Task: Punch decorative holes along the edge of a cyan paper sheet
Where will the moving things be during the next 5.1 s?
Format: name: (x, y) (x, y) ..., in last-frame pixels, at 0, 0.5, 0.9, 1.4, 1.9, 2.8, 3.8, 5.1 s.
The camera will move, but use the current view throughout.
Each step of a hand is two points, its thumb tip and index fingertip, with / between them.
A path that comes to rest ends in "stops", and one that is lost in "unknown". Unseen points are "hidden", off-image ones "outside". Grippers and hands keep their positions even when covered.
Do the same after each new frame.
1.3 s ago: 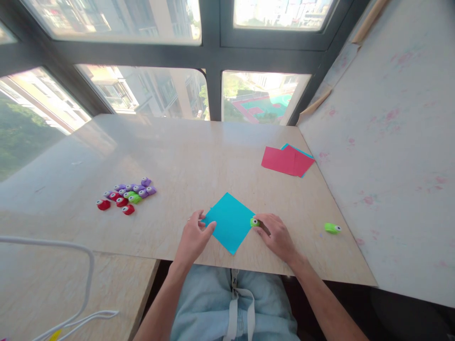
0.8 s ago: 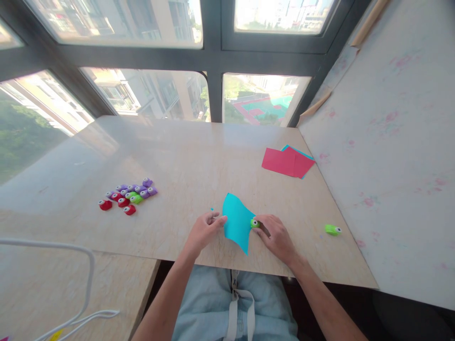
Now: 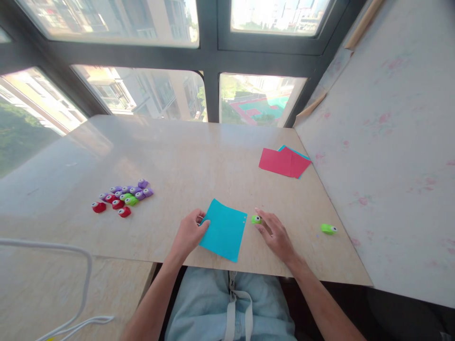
left hand: (210, 220)/(207, 221) (212, 224)/(208, 226) (213, 223)/(209, 225) (214, 224)/(211, 227) (214, 224)/(210, 226) (214, 225)/(210, 228) (217, 226)/(214, 230) (217, 227)/(215, 230)
right hand: (258, 225)/(255, 212) (255, 225)/(251, 219) (254, 224)/(249, 217) (254, 224)/(248, 215) (254, 223)/(248, 216) (254, 223)/(249, 216) (254, 225)/(248, 216) (249, 218)/(256, 219)

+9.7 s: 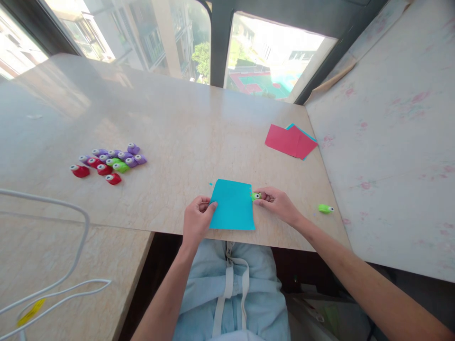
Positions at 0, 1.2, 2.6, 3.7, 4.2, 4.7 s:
cyan paper sheet: (232, 205) (234, 204) (233, 203) (224, 209) stops
green craft punch: (255, 197) (253, 199) (321, 194) stops
green craft punch: (121, 168) (121, 168) (121, 168) (121, 168) (122, 174) (127, 176)
left hand: (219, 202)/(214, 204) (219, 201)/(215, 203) (221, 200)/(215, 202) (211, 209)/(212, 214) unknown
right hand: (254, 200)/(252, 193) (251, 204)/(251, 196) (324, 199)/(322, 192) (121, 177)/(110, 160) (121, 176)/(121, 174) (126, 176)/(130, 177)

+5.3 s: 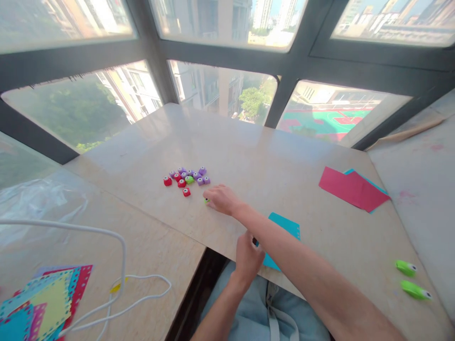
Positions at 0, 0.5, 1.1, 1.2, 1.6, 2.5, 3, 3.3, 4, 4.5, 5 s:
green craft punch: (207, 201) (306, 216) (310, 237) stops
left hand: (261, 240)/(262, 243) (267, 232)/(264, 235) (272, 229)/(265, 232) (274, 230)/(266, 232) (274, 230)/(265, 232) (275, 230)/(267, 233) (273, 231)/(266, 233) (273, 231)/(265, 233) (273, 231)/(266, 233) stops
right hand: (208, 204)/(208, 201) (306, 219)/(309, 216) (313, 239)/(311, 236) (312, 240)/(310, 234) (317, 231)/(315, 239) (312, 235)/(314, 242) stops

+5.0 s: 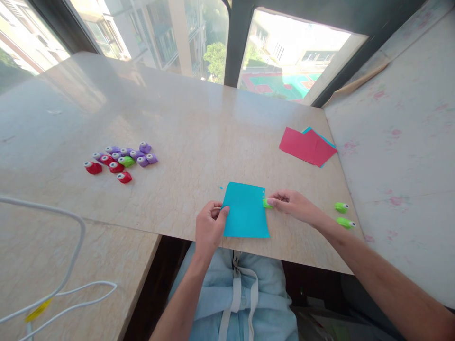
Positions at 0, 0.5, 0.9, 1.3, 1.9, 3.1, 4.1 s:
green craft punch: (267, 203) (267, 203) (267, 203) (267, 203) (267, 203) (268, 202) (300, 193)
right hand: (268, 200)/(269, 204) (265, 200)/(270, 205) (264, 202)/(269, 204) (263, 201)/(269, 203) (263, 202)/(269, 199) (271, 198)/(272, 200) (298, 195)/(300, 192)

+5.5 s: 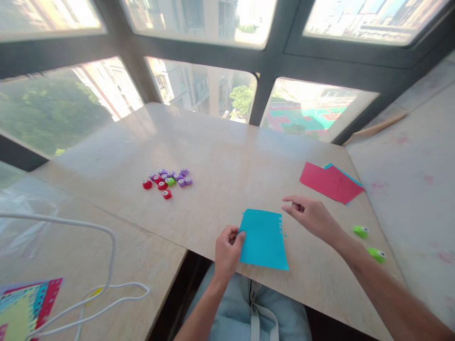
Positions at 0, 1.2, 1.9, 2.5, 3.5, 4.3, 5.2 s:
green craft punch: (171, 181) (171, 187) (175, 194) (290, 215) (293, 242) stops
right hand: (284, 205)/(282, 202) (171, 189)/(170, 186) (172, 198)/(174, 193) (288, 217)/(288, 212) (292, 245)/(292, 240) (298, 246)/(294, 239) (294, 246)/(290, 237)

